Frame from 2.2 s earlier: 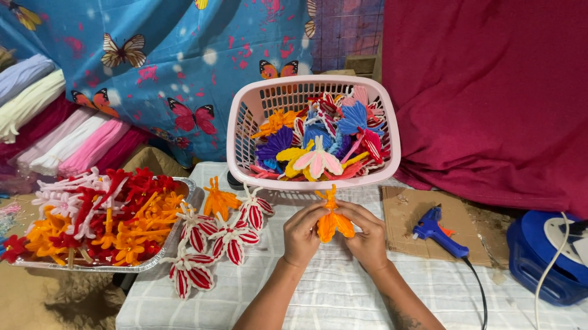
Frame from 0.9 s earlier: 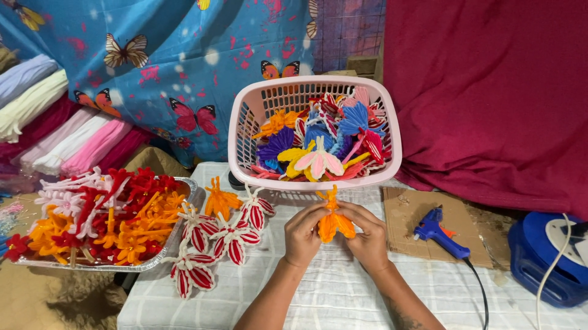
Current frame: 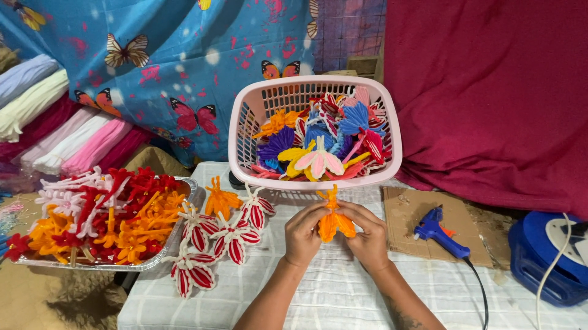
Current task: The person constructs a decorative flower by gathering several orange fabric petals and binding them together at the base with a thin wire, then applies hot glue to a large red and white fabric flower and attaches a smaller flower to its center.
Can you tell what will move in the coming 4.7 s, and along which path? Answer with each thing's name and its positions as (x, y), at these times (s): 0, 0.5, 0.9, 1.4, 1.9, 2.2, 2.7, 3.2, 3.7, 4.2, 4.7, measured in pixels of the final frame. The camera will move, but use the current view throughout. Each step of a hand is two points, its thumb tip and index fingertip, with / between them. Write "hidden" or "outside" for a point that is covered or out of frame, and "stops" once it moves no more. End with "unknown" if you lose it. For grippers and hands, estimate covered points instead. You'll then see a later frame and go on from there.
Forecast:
left hand: (326, 214)/(332, 210) (326, 214)/(333, 209) (326, 214)/(333, 210) (326, 213)/(332, 209) (325, 213)/(333, 209) (325, 213)/(333, 211) (326, 213)/(333, 211) (326, 213)/(333, 210) (330, 214)/(333, 211) (332, 215)/(331, 208) (335, 223)/(331, 208)

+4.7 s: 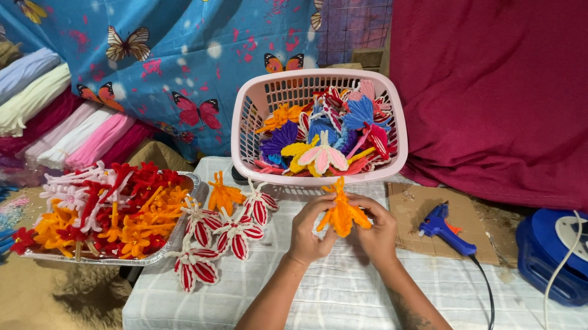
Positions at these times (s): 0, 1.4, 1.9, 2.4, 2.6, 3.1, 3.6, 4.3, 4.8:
left hand: (338, 219)/(335, 204) (334, 214)/(336, 207) (334, 214)/(337, 208) (331, 215)/(340, 208) (333, 216)/(339, 211) (331, 216)/(339, 212) (329, 211)/(340, 210) (330, 216)/(341, 214) (329, 216)/(340, 216)
right hand: (348, 211)/(346, 203) (339, 223)/(340, 196) (338, 220)/(338, 203) (338, 218)/(339, 208) (338, 218)/(339, 208) (338, 221)/(339, 210) (354, 207)/(371, 175) (338, 220)/(339, 210) (337, 218)/(341, 207)

